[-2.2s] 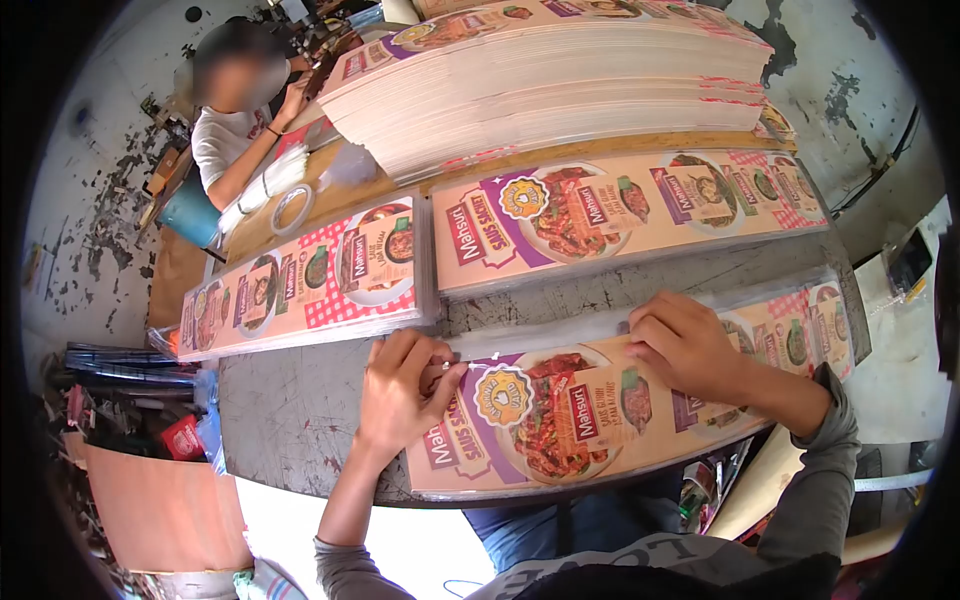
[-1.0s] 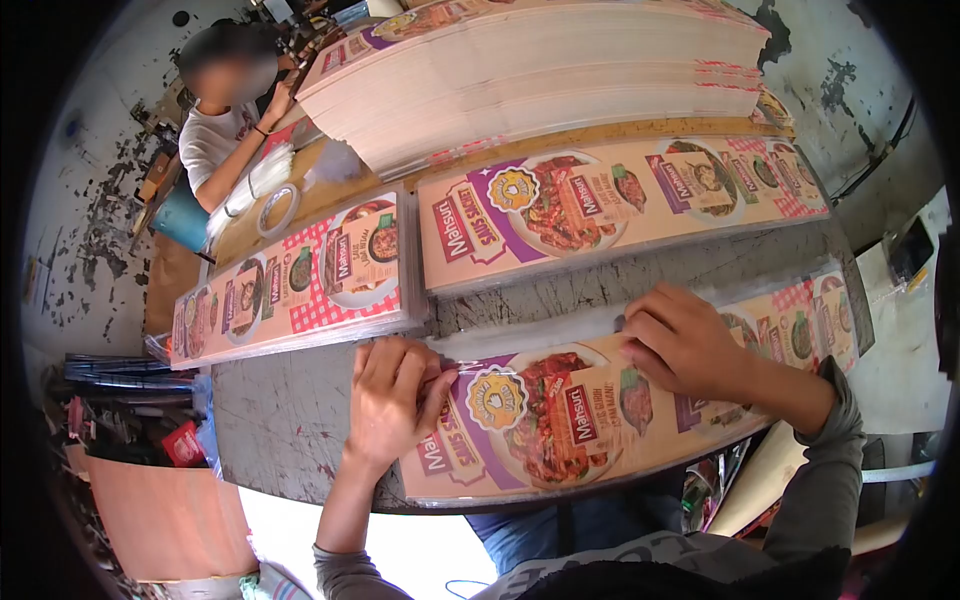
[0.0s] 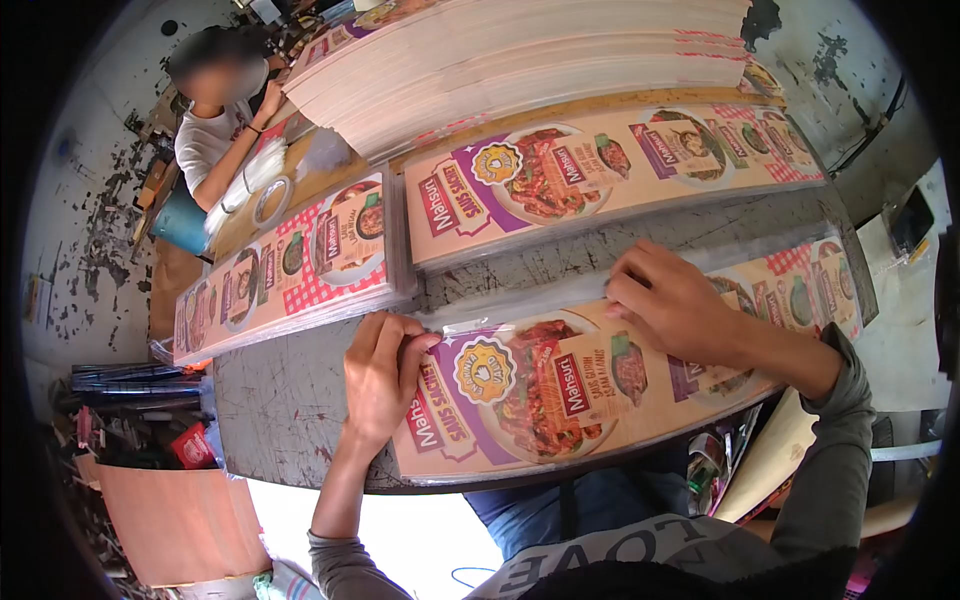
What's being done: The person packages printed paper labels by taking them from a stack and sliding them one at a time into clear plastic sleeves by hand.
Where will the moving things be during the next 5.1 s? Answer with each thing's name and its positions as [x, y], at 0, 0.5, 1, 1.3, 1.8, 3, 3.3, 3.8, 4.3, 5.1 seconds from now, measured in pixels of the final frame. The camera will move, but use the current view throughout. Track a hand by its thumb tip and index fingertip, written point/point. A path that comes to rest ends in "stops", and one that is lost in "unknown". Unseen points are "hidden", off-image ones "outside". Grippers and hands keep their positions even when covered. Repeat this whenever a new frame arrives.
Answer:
printed label in clear sleeve: [651, 364] [651, 358] [651, 361] [687, 288] [635, 150] [630, 141] stops
printed paper label: outside outside outside outside outside outside outside [579, 6] [624, 200] [626, 205]
left hand: [423, 334]/[410, 334] [423, 338]/[408, 336] [409, 341]/[393, 339] [316, 361]/[312, 358] [345, 372]/[345, 375] [308, 356]/[306, 358] [309, 355]/[310, 358] [306, 356]/[307, 358] [372, 371]/[375, 375] [445, 376]/[425, 330]
right hand: [612, 315]/[625, 303] [627, 328]/[640, 309] [754, 265]/[769, 257] [791, 149]/[798, 150] [702, 93]/[719, 107] outside outside [697, 70]/[650, 23] [684, 247]/[666, 166] [681, 206]/[697, 145]

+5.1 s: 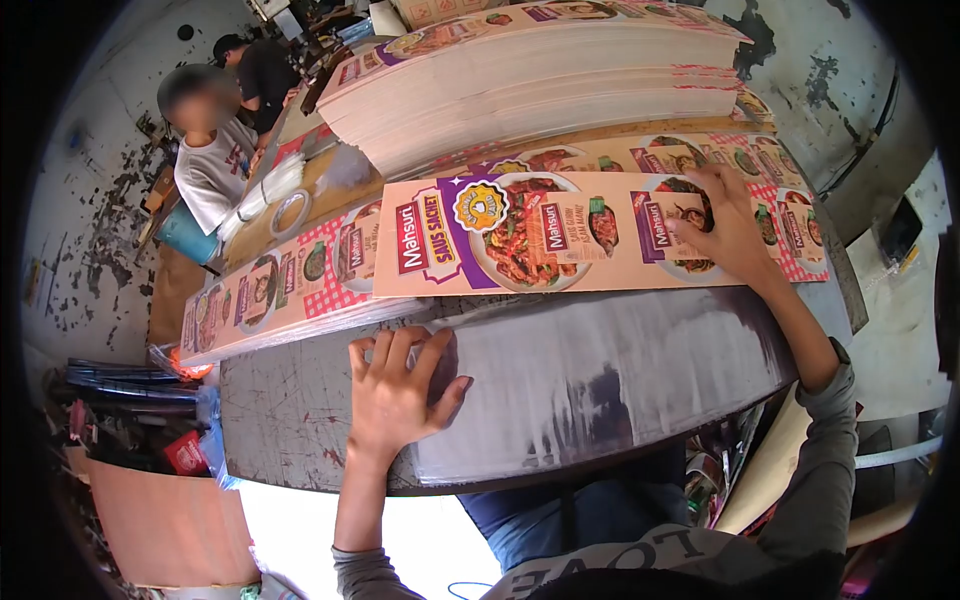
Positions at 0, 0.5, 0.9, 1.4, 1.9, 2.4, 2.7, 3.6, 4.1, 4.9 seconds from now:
printed paper label: [626, 225] [630, 221] [631, 227] [625, 242] [635, 233] [636, 235] [631, 236] [291, 221] [647, 254] [643, 261]
left hand: [460, 379]/[443, 335] [443, 359]/[416, 352] [440, 362]/[410, 356] [419, 359]/[428, 347] [447, 365]/[445, 339] [455, 365]/[449, 333] [454, 367]/[452, 349] [442, 373]/[442, 373] [415, 373]/[404, 366] [390, 362]/[376, 328]
right hand: [675, 226]/[690, 170] [679, 222]/[702, 160] [681, 224]/[707, 161] [677, 232]/[703, 166] [686, 222]/[737, 172] [685, 216]/[730, 174] [687, 209]/[726, 167] [390, 174]/[455, 156] [706, 222]/[731, 208] [709, 225]/[730, 207]

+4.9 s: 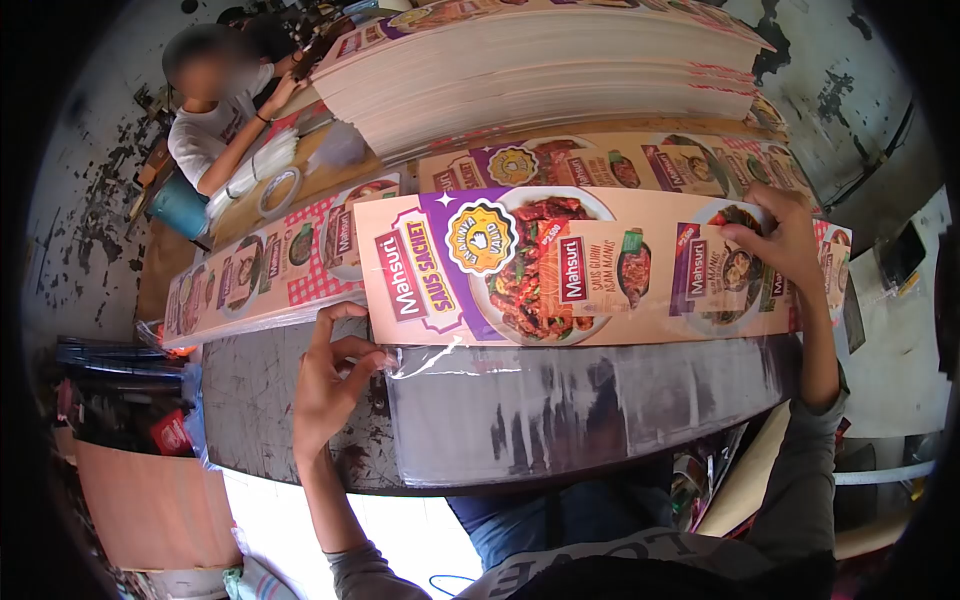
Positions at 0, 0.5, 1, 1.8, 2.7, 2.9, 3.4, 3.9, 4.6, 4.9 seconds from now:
printed paper label: [660, 270] [667, 267] [663, 269] [670, 271] [669, 273] [667, 293] [657, 294] [656, 315] [656, 325] [655, 327]
left hand: [377, 356]/[362, 319] [377, 356]/[364, 326] [383, 356]/[368, 320] [382, 356]/[366, 320] [375, 353]/[362, 318] [367, 351]/[364, 322] [369, 347]/[344, 307] [365, 346]/[343, 310] [496, 383]/[483, 297] [500, 372]/[494, 303]
right hand: [722, 233]/[744, 216] [729, 234]/[757, 217] [725, 232]/[754, 219] [731, 238]/[754, 219] [726, 234]/[734, 212] [718, 252]/[731, 227] [704, 251]/[727, 229] [702, 273]/[727, 252] [713, 323]/[716, 237] [709, 347]/[727, 250]

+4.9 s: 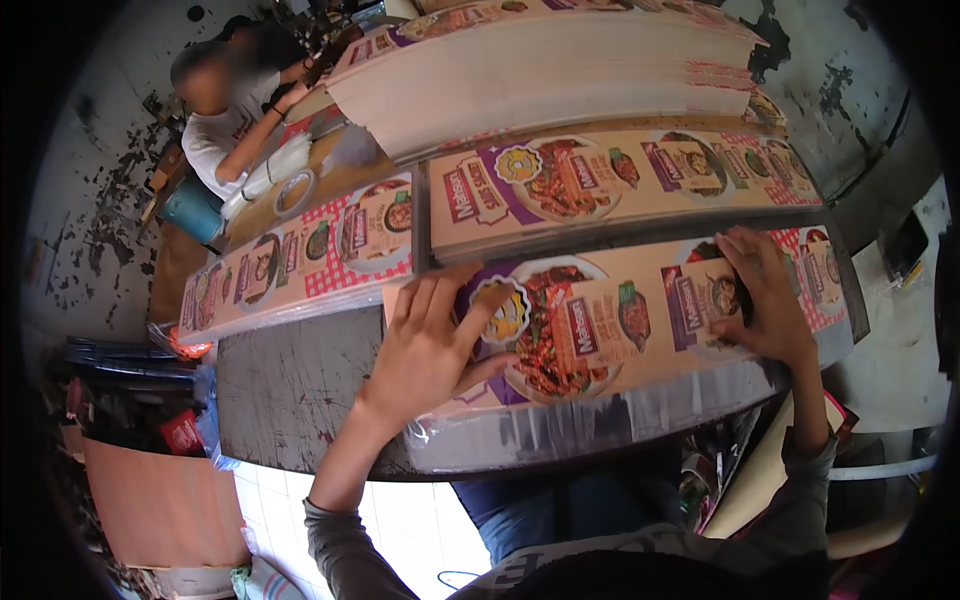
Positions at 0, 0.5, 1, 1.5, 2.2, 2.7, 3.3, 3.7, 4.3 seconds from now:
printed paper label: [655, 312] [655, 322] [655, 325] [660, 338] stops
clear plastic sleeve: [651, 376] [654, 368] [654, 360] [660, 358] [660, 361] [659, 362] [660, 361] stops
left hand: [507, 357]/[502, 290] [505, 373]/[493, 300] [513, 388]/[510, 315] [507, 390]/[504, 298] [520, 373]/[503, 301] [519, 370]/[503, 312] [516, 368]/[502, 311] [517, 368]/[502, 311] [469, 392]/[440, 318]
right hand: [710, 334]/[725, 239] [731, 320]/[737, 247] [766, 295]/[779, 236] [765, 296]/[786, 252] [764, 299]/[787, 254] [764, 298]/[788, 254] [763, 294]/[787, 255] stops

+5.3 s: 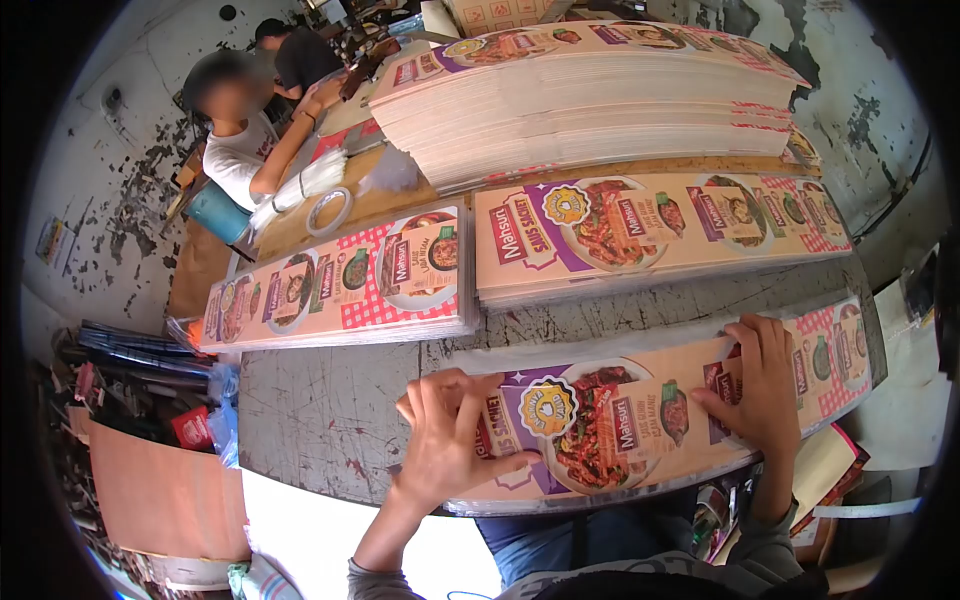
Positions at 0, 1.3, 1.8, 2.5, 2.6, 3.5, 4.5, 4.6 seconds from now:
left hand: [532, 463]/[491, 378] [478, 386]/[469, 381] [477, 382]/[468, 378] [479, 381]/[466, 382] [481, 381]/[469, 382] [477, 394]/[468, 384] [449, 389]/[431, 342] [430, 388]/[400, 326]
right hand: [696, 394]/[734, 333] [700, 397]/[730, 343] [700, 399]/[731, 334] [699, 398]/[726, 342] [702, 404]/[727, 341] [691, 411]/[710, 340] [672, 388]/[702, 361] [672, 387]/[702, 363]

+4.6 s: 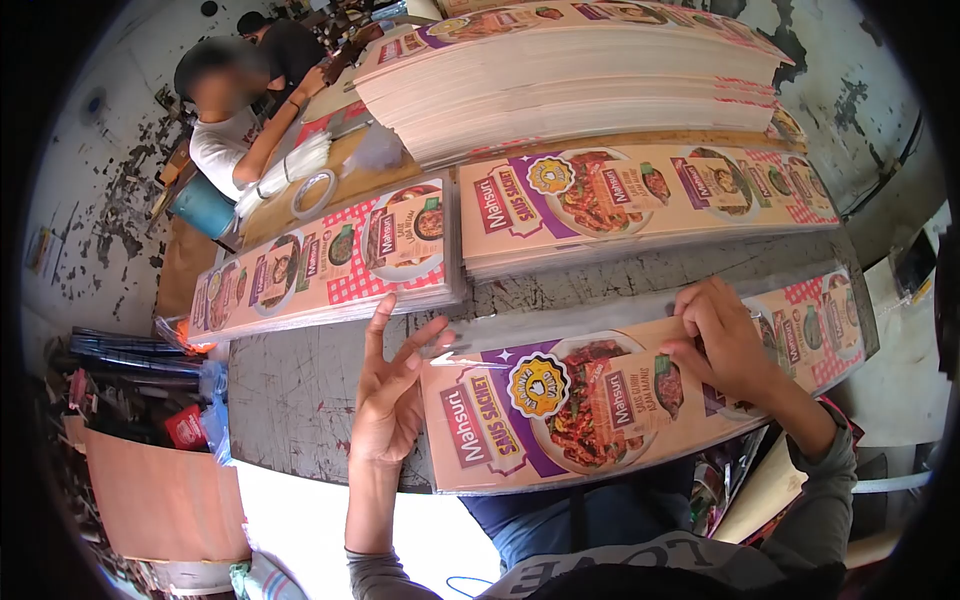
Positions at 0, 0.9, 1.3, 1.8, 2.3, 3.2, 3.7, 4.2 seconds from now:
printed paper label: [689, 379] [706, 354] [706, 342] [708, 333] [695, 342] [693, 339] [730, 185] [683, 185]
clear plastic sleeve: [689, 379] [706, 354] [706, 342] [708, 333] [695, 342] [693, 339] [730, 185] [683, 185]
left hand: [419, 357]/[387, 299] [357, 435]/[449, 393] [354, 418]/[459, 381] [401, 413]/[458, 392] [586, 464]/[568, 433] [614, 466]/[591, 427] [614, 469]/[617, 400] unknown
right hand: [664, 352]/[694, 326] [685, 311]/[711, 295] [673, 286]/[698, 268] [680, 266]/[703, 257] [673, 286]/[690, 270] [654, 298]/[686, 283] [690, 116]/[703, 122] [672, 165]/[678, 146]

